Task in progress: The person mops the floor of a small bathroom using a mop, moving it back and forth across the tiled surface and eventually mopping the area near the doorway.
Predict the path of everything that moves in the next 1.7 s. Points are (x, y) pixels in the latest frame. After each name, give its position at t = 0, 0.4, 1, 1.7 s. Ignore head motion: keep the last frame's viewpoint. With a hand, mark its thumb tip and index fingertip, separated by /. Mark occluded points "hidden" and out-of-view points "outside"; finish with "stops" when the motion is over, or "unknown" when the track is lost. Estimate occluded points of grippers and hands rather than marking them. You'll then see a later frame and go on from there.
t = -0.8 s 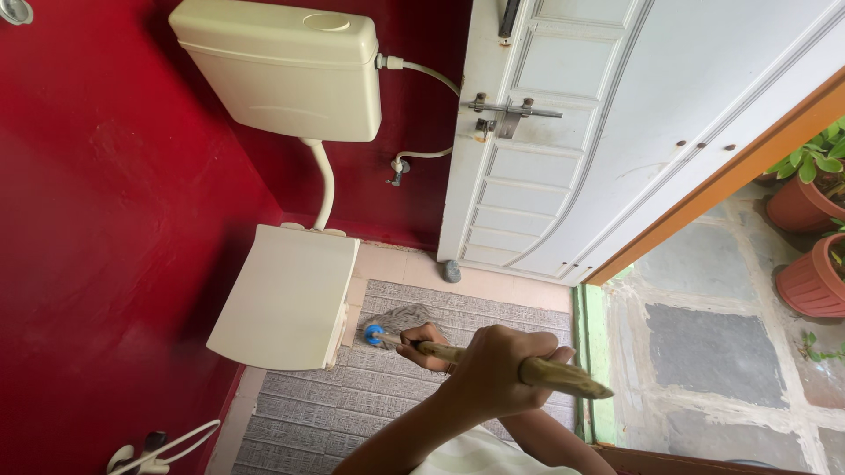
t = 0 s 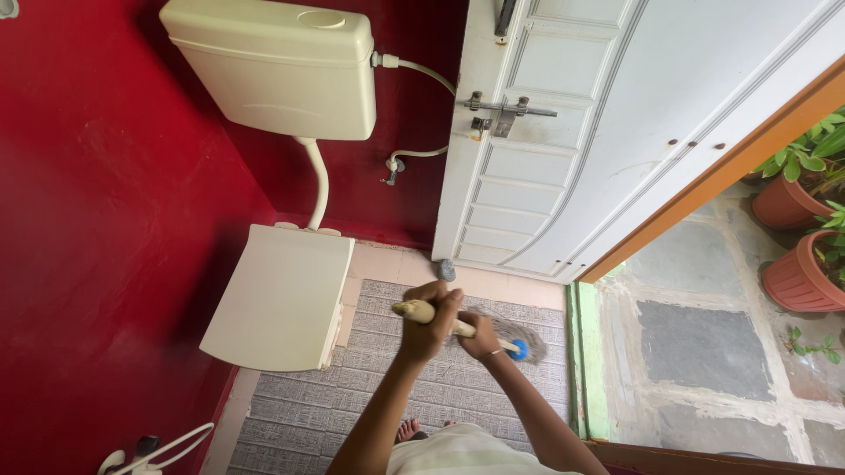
string mop with wooden handle: (463, 329) (458, 336) (405, 379) (475, 355)
left hand: (461, 293)/(439, 318) (498, 321)/(475, 349) (548, 406)/(507, 412) (476, 350)/(430, 375)
right hand: (456, 328)/(454, 325) (457, 329)/(456, 330) (378, 390)/(397, 387) (459, 358)/(469, 355)

